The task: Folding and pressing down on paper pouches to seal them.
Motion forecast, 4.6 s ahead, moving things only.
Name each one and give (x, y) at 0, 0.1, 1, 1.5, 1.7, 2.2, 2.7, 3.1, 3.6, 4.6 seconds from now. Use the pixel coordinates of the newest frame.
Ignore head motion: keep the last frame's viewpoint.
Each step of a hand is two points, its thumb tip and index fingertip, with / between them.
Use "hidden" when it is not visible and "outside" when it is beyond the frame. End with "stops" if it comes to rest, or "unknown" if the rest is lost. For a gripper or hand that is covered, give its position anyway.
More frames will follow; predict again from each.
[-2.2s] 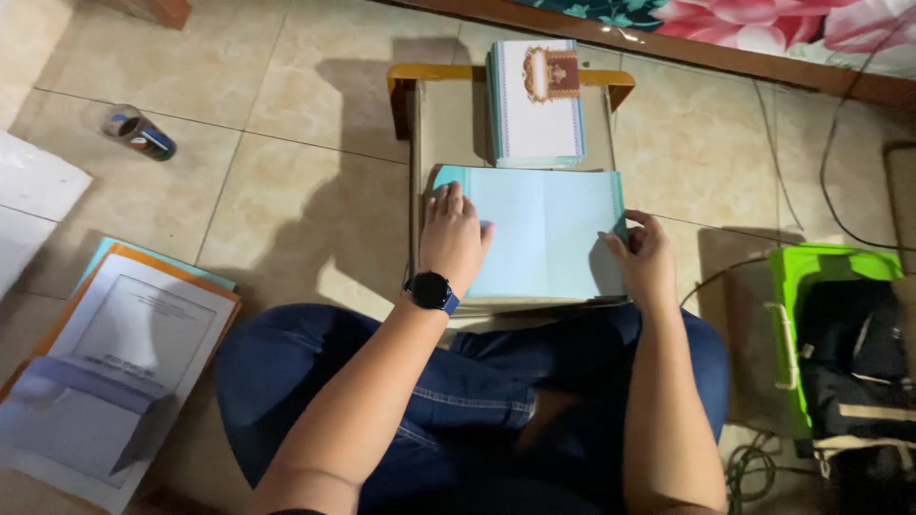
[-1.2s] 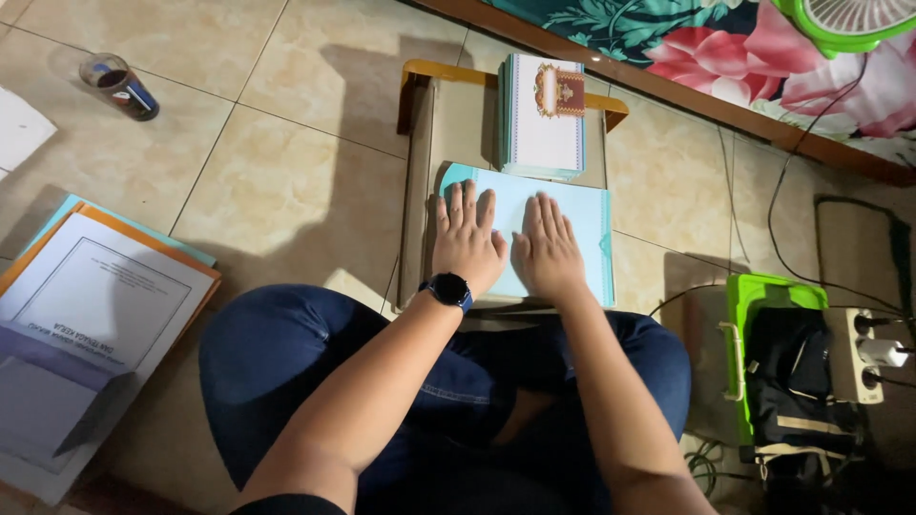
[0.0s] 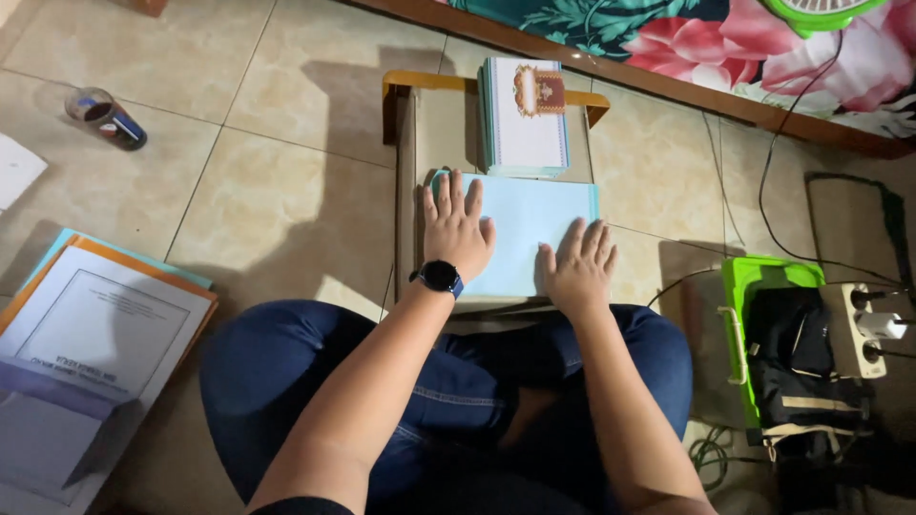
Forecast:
turquoise folded paper pouch with brown ornament: (528, 114) (528, 114) (528, 114) (540, 110) (538, 105) (537, 209) (560, 216) (576, 217) (538, 228) (524, 240)
left hand: (489, 219)/(475, 182) (491, 220)/(479, 183) (478, 235)/(474, 205) (484, 233)/(481, 201) (483, 231)/(480, 202) (488, 213)/(488, 193) (485, 189)/(474, 172) (480, 204)/(467, 211) (445, 223)/(438, 221) (430, 228)/(428, 234)
right hand: (544, 244)/(583, 221) (520, 247)/(543, 213) (558, 160)/(593, 148) (543, 159)/(585, 131) (569, 149)/(580, 132) (486, 278)/(501, 271) (581, 235)/(613, 216) (630, 238)/(640, 231) (601, 243)/(607, 242) (588, 257)/(596, 252)

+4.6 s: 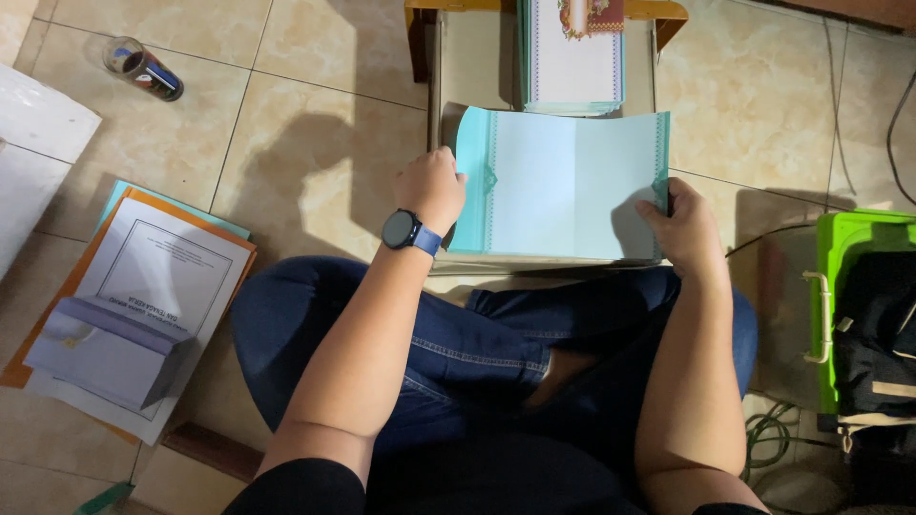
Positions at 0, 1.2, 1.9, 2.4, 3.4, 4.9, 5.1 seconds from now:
left hand: (455, 173)/(453, 180) (546, 192)/(493, 142) (539, 193)/(516, 143) (536, 192)/(516, 143) (504, 167)/(489, 126) (514, 176)/(497, 135) (516, 176)/(505, 136)
right hand: (638, 206)/(649, 200) (637, 205)/(654, 191) (607, 215)/(632, 177) (554, 170)/(558, 126) (579, 172)/(626, 139) (540, 180)/(571, 136) (530, 193)/(560, 146)

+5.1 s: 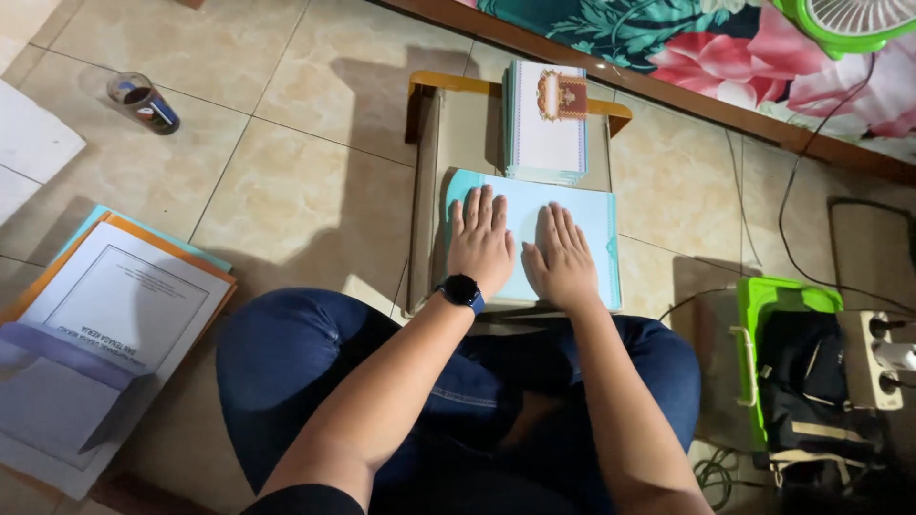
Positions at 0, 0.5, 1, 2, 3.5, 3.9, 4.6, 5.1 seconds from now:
turquoise folded paper pouch with brown ornament: (551, 117) (551, 117) (551, 117) (557, 113) (572, 202) (578, 221) (553, 238) (545, 240)
left hand: (510, 231)/(500, 197) (512, 229)/(495, 192) (509, 230)/(493, 188) (526, 251)/(495, 185) (514, 204)/(502, 178) (560, 224)/(524, 176) (474, 229)/(465, 220) (458, 225)/(451, 226)
right hand: (523, 247)/(547, 210) (574, 237)/(605, 207) (581, 241)/(602, 215) (559, 157)/(603, 137) (624, 242)/(636, 228) (616, 257)/(625, 245) (622, 259)/(624, 252) (614, 261)/(619, 248)

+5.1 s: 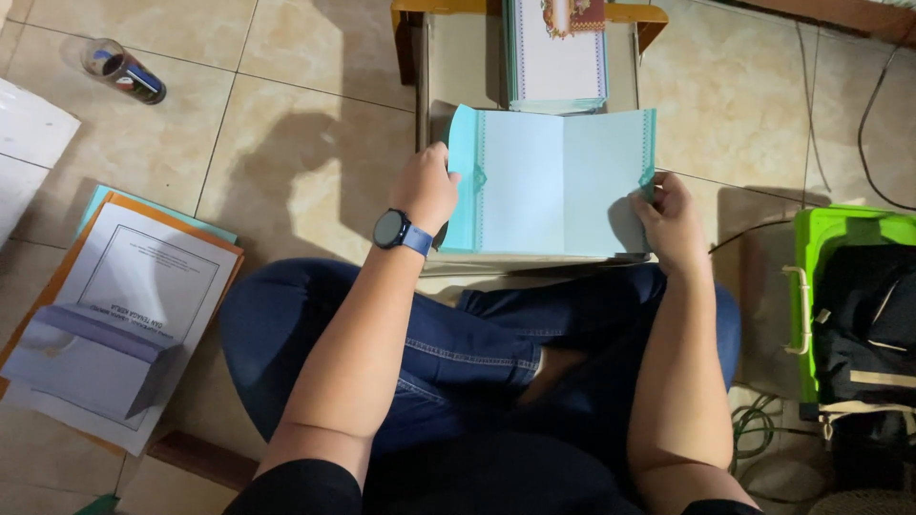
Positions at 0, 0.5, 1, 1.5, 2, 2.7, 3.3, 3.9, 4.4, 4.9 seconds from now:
left hand: (451, 172)/(444, 174) (449, 173)/(430, 150) (448, 174)/(431, 137) (450, 174)/(437, 143) (485, 174)/(466, 149) (500, 188)/(501, 150) (538, 200)/(501, 151) (524, 193)/(506, 149) (523, 190)/(502, 143) (506, 193)/(494, 151)
right hand: (635, 199)/(640, 184) (632, 201)/(637, 185) (636, 199)/(642, 186) (637, 201)/(640, 186) (634, 202)/(640, 185) (636, 202)/(645, 179) (570, 218)/(571, 181) (535, 191)/(546, 147) (528, 180)/(545, 133) (528, 182)/(546, 137)

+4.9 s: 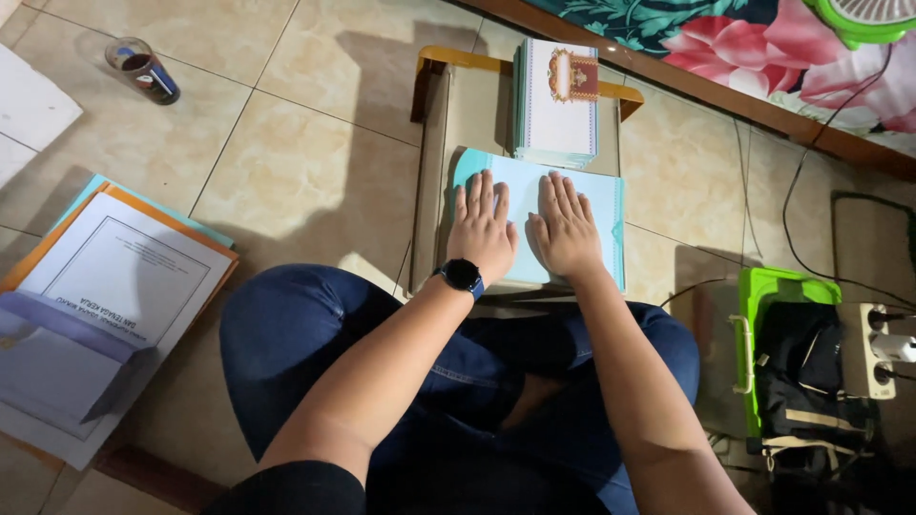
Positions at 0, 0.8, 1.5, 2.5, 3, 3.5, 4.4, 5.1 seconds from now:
turquoise folded paper pouch with brown ornament: (561, 100) (561, 100) (568, 88) (575, 172) (577, 195) (558, 212) (548, 212) (543, 216)
left hand: (512, 222)/(503, 185) (515, 218)/(502, 179) (524, 218)/(508, 177) (522, 184)/(503, 172) (536, 159)/(502, 169) (472, 203)/(457, 204) (453, 207)/(443, 214) (478, 207)/(482, 181)
right hand: (532, 215)/(547, 179) (601, 165)/(606, 160) (570, 136)/(604, 109) (615, 217)/(660, 194) (616, 233)/(661, 187) (618, 238)/(644, 190) (610, 235)/(633, 195) (610, 240)/(625, 203)

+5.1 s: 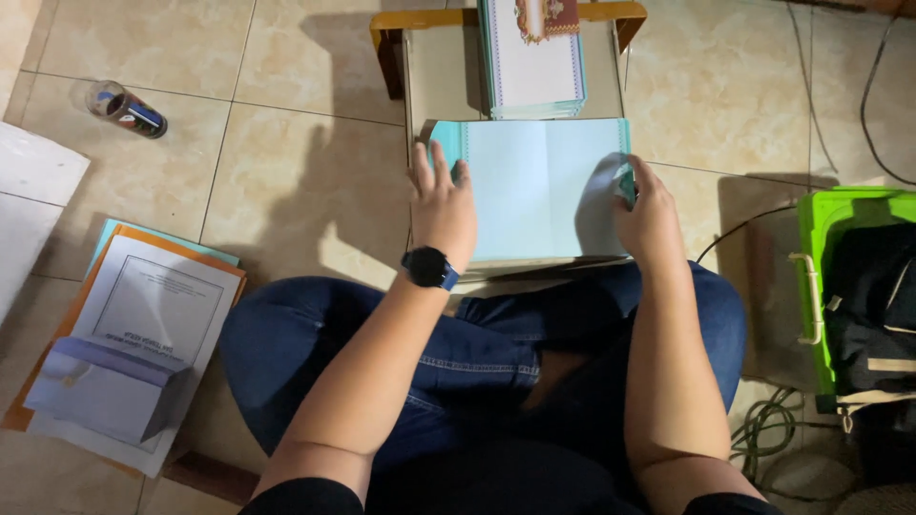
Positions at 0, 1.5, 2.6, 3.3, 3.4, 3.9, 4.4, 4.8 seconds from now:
turquoise folded paper pouch with brown ornament: (534, 51) (534, 51) (509, 40) (510, 156) (504, 168) (547, 148) (560, 154) (535, 220)
left hand: (457, 194)/(459, 164) (503, 190)/(469, 146) (503, 188)/(472, 146) (504, 159)/(514, 162) (496, 168)/(487, 152) (466, 152)/(481, 150) (479, 168)/(471, 118) (464, 192)/(429, 148)
right hand: (616, 201)/(630, 156) (524, 183)/(528, 140) (549, 85)/(574, 56) (543, 221)/(534, 209) (500, 237)/(500, 195) (626, 172)/(631, 146) (663, 165)/(666, 141) (648, 194)/(655, 193)

